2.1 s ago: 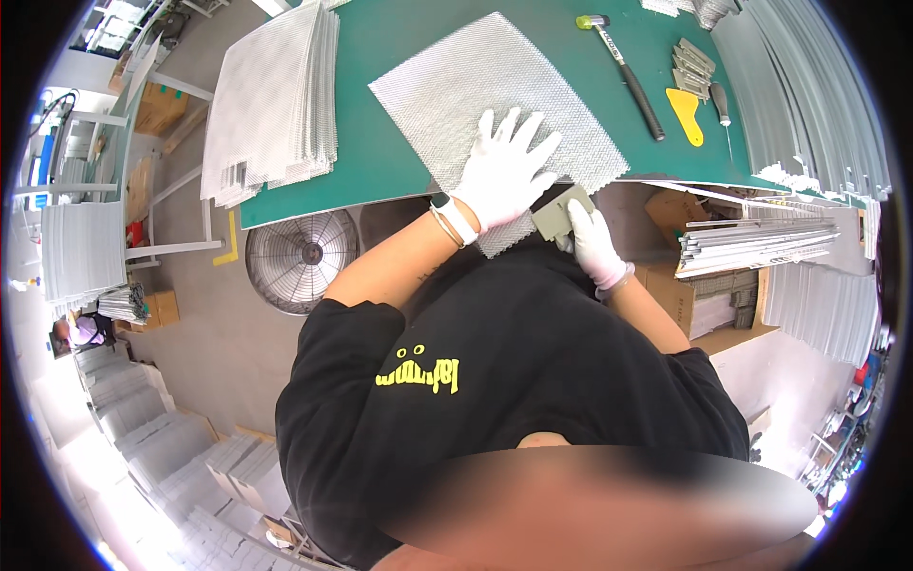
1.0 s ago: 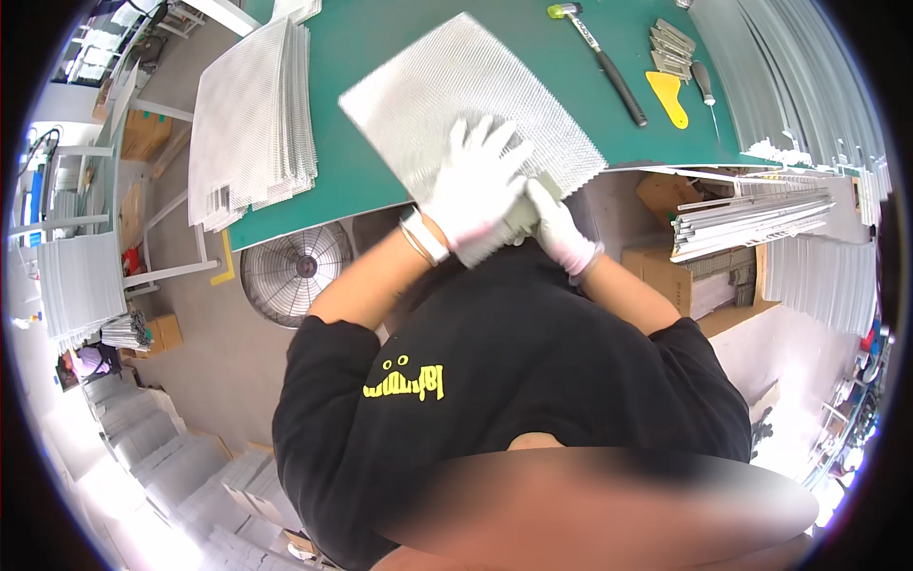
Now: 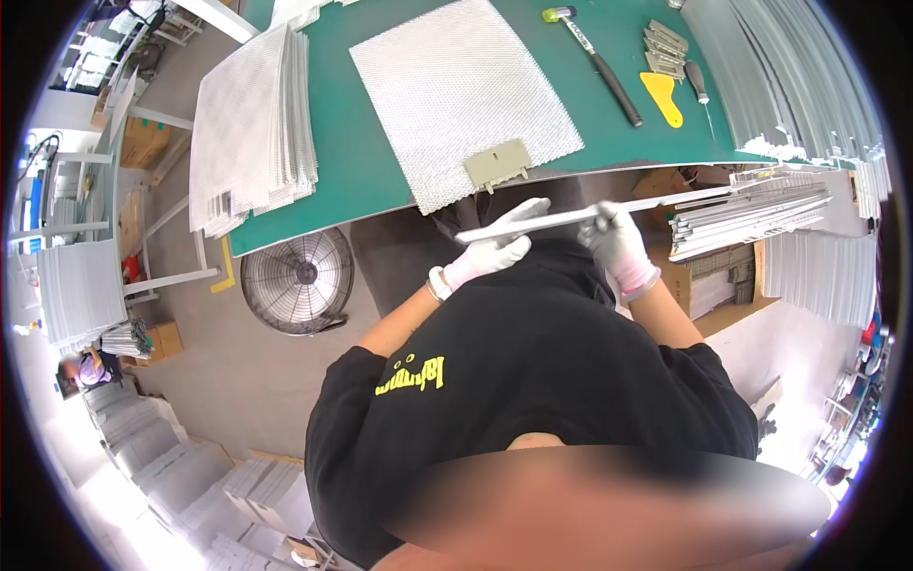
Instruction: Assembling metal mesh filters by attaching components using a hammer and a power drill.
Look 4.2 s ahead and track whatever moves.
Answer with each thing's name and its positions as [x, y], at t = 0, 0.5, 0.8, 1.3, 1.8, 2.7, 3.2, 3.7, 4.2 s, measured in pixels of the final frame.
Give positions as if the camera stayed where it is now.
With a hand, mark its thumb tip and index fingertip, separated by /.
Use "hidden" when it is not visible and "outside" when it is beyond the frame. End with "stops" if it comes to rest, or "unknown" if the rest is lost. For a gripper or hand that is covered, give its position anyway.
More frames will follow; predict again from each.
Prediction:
layered silver mesh panel: [464, 100] [464, 100] [464, 100] [464, 100] [486, 63] [445, 38] [456, 57] [449, 45] [458, 2]
gray-green plastic latch: [498, 164] [498, 164] [498, 164] [498, 164] [471, 122] [446, 99] [465, 113] [462, 110] [485, 115]
aluminum frame strip: [628, 207] [545, 275] [587, 311] [587, 291] [585, 297] [579, 289] [608, 286] [606, 288] [611, 302]
left hand: [528, 242]/[536, 199] [215, 279]/[260, 248] [337, 229]/[397, 214] [523, 222]/[540, 202] [543, 119]/[552, 110] [509, 72]/[513, 60] [535, 120]/[547, 110] [363, 133]/[380, 103] [372, 153]/[329, 111]
right hand: [603, 204]/[605, 222] [814, 216]/[804, 203] [825, 120]/[799, 96] [570, 84]/[562, 95] [588, 175]/[597, 134] [557, 160]/[556, 120] [534, 84]/[528, 85] [538, 91]/[539, 89] [591, 97]/[582, 87]

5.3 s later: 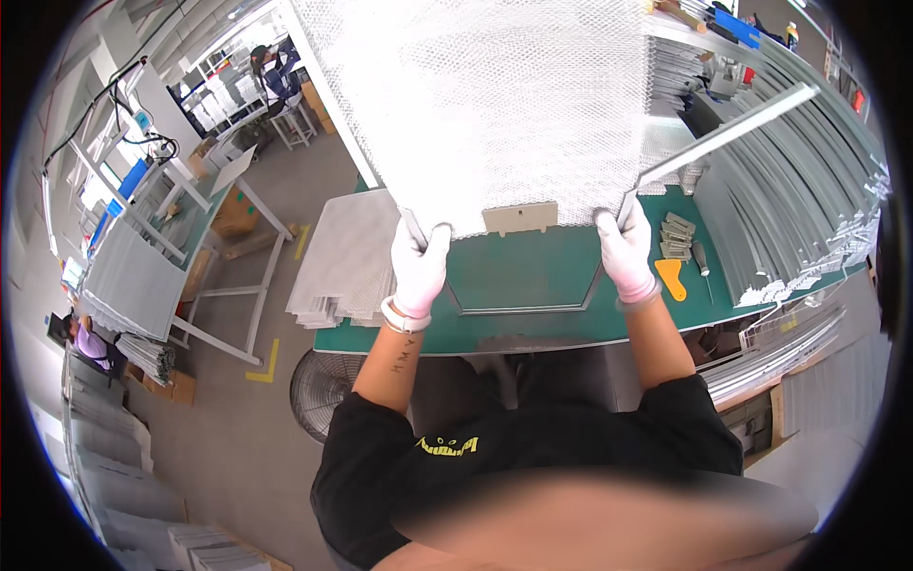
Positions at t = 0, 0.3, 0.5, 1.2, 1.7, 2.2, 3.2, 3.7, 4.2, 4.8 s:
layered silver mesh panel: [492, 100] [506, 132] [518, 198] [522, 241] [514, 238] [519, 233] [523, 247] [523, 248] [519, 255] [510, 250]
gray-green plastic latch: [519, 218] [521, 247] [524, 287] [522, 303] [522, 303] [521, 297] [514, 282] [517, 292] [513, 296] [505, 299]
aluminum frame strip: [586, 304] [584, 303] [586, 308] [580, 302] [574, 296] [577, 290] [561, 268] [570, 281] [567, 285] [552, 291]
left hand: [446, 225]/[437, 208] [457, 257]/[451, 239] [466, 284]/[463, 263] [455, 258]/[451, 241] [501, 313]/[442, 290] [457, 272]/[439, 257] [440, 251]/[445, 242] [440, 238]/[439, 223] [454, 224]/[447, 210] [451, 213]/[399, 197]
right hand: [601, 210]/[600, 185] [585, 243]/[583, 225] [587, 277]/[582, 259] [597, 243]/[595, 229] [564, 270]/[590, 233] [602, 247]/[624, 211] [624, 196]/[690, 133] [620, 197]/[584, 166] [567, 207]/[536, 188] [534, 203]/[477, 186]

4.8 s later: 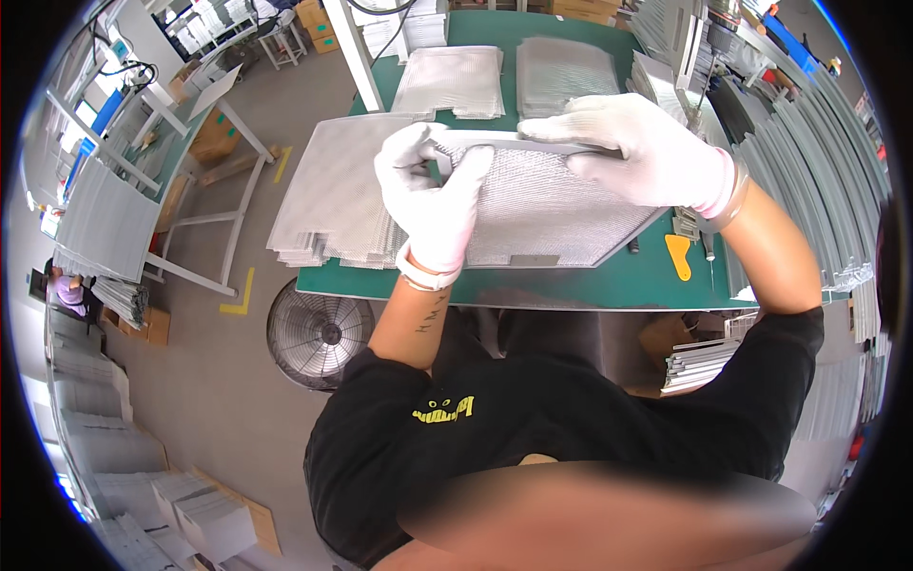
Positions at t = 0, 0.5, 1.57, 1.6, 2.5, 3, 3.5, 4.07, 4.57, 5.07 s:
layered silver mesh panel: [542, 204] [531, 198] [607, 190] [598, 192] [521, 152] [518, 151] [518, 155] [515, 157] [530, 154] [532, 154]
gray-green plastic latch: [534, 260] [528, 259] hidden hidden [462, 143] [452, 137] [444, 139] [442, 140] [463, 129] [462, 127]
aluminum frame strip: [595, 264] [589, 263] [636, 214] [441, 134] [508, 110] [507, 106] [499, 112] [493, 116] [511, 108] [513, 103]
yellow-tipped mallet: [632, 244] [632, 244] [637, 221] [636, 216] [634, 228] [649, 232] [783, 197] [681, 222] [656, 243] [656, 243]
orange power drill with gray screw feeder: [706, 36] [706, 36] [706, 36] [706, 36] [706, 36] [706, 36] [706, 36] [706, 36] [703, 96] [662, 73]
left hand: [486, 153]/[423, 126] [452, 145]/[430, 125] [631, 157]/[665, 143] [633, 167]/[663, 158] [622, 154]/[613, 153] [617, 152]/[610, 149] [631, 172]/[624, 128] [632, 176]/[628, 124] [643, 189]/[640, 156] [647, 178]/[631, 171]
right hand: [589, 160]/[530, 129] [582, 150]/[528, 120] [619, 215]/[631, 194] [623, 214]/[633, 193] [619, 249]/[639, 223] [628, 248]/[651, 221] [746, 234]/[767, 188] [693, 261]/[685, 215] [763, 47]/[794, 23] outside

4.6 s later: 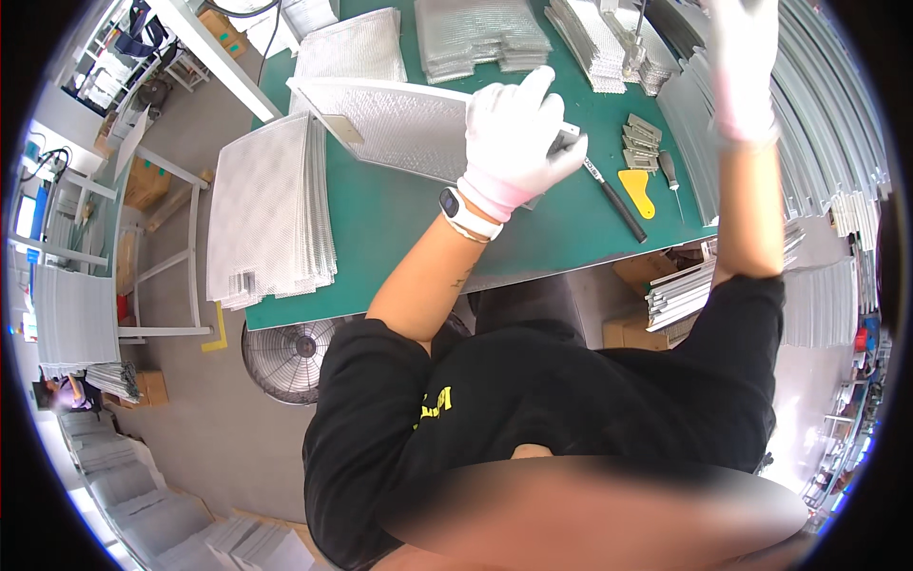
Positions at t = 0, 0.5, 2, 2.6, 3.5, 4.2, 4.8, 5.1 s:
layered silver mesh panel: [428, 131] [432, 128] [411, 129] [421, 200] [530, 305] [552, 330] [562, 334] [563, 336]
aluminum frame strip: [392, 84] [396, 77] [355, 66] [362, 193] [546, 245] [568, 311] stops
orange power drill with gray screw feeder: [635, 21] [561, 15] [496, 34] [592, 22] [586, 48] [583, 151] [571, 159] [565, 175]
left hand: [576, 137]/[564, 100] [579, 122]/[557, 119] [572, 132]/[564, 116] [508, 267]/[487, 272] [517, 249]/[493, 240] [513, 307]/[530, 282] [536, 316]/[546, 283] [542, 315]/[550, 287]

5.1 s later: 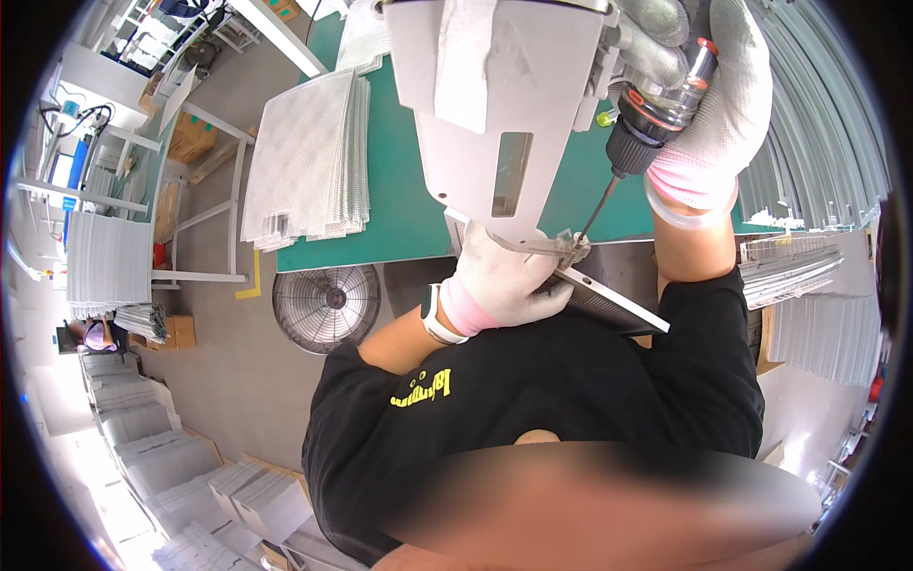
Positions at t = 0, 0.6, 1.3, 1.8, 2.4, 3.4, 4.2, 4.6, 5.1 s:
layered silver mesh panel: [582, 304] [586, 294] [589, 293] [590, 298] [588, 299] [499, 211] [503, 214] [502, 214] [497, 194]
aluminum frame strip: [592, 285] [600, 285] [603, 284] [604, 290] [604, 292] [547, 106] [548, 112] [550, 111] [544, 99]
yellow-tipped mallet: [606, 118] [606, 118] [606, 118] [606, 118] [606, 118] [606, 118] [575, 126] [459, 134] [459, 130]
orange power drill with gray screw feeder: [556, 93] [556, 121] [585, 115] [591, 106] [618, 125] hidden outside stops
left hand: [564, 280]/[574, 250] [567, 281]/[575, 252] [568, 276]/[584, 236] [573, 280]/[589, 246] [568, 282]/[583, 250] [478, 115]/[466, 93] [444, 312]/[454, 308] [449, 311]/[458, 308] [454, 295]/[456, 281]
right hand: [778, 19]/outside [688, 97]/[586, 90] [695, 76]/[593, 71] [707, 86]/[612, 82] [705, 145]/[607, 111] unknown

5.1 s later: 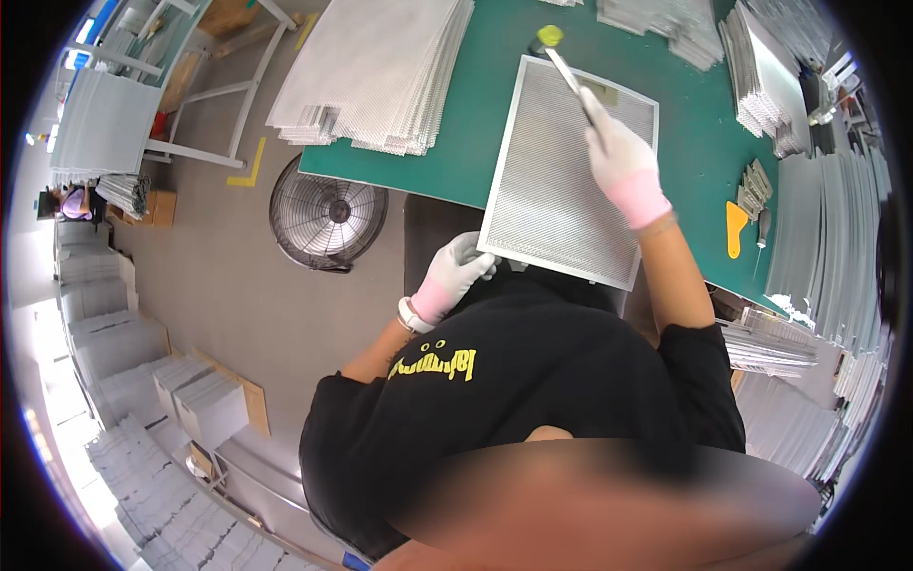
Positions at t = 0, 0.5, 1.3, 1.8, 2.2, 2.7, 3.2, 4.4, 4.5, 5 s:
layered silver mesh panel: [571, 171] [577, 169] [583, 164] [592, 111] [589, 107] [591, 158] [847, 255] hidden hidden hidden
gray-green plastic latch: [599, 93] [596, 90] [603, 84] [595, 38] [592, 34] [682, 142] hidden hidden hidden hidden
aluminum frame strip: [656, 106] [657, 125] [666, 104] [653, 53] [654, 50] [712, 199] hidden hidden hidden hidden
yellow-tipped mallet: [582, 97] [670, 174] [712, 197] [693, 244] [700, 226] [717, 206] stops
notched silver mesh sheet: hidden hidden hidden hidden hidden hidden hidden [406, 30] [559, 60] [551, 133]
left hand: [492, 256]/[494, 241] [496, 250]/[498, 235] [488, 221]/[495, 221] [510, 168]/[515, 166] [511, 158]/[513, 154] [434, 191]/[440, 174] [407, 113]/[395, 77] [310, 120]/[312, 74] [523, 198]/[503, 134] [535, 6]/[516, 2]
right hand: [592, 133]/[583, 95] [669, 199]/[675, 164] [709, 220]/[720, 192] [691, 270]/[703, 238] [694, 254]/[704, 219] [731, 232]/[774, 196] unknown

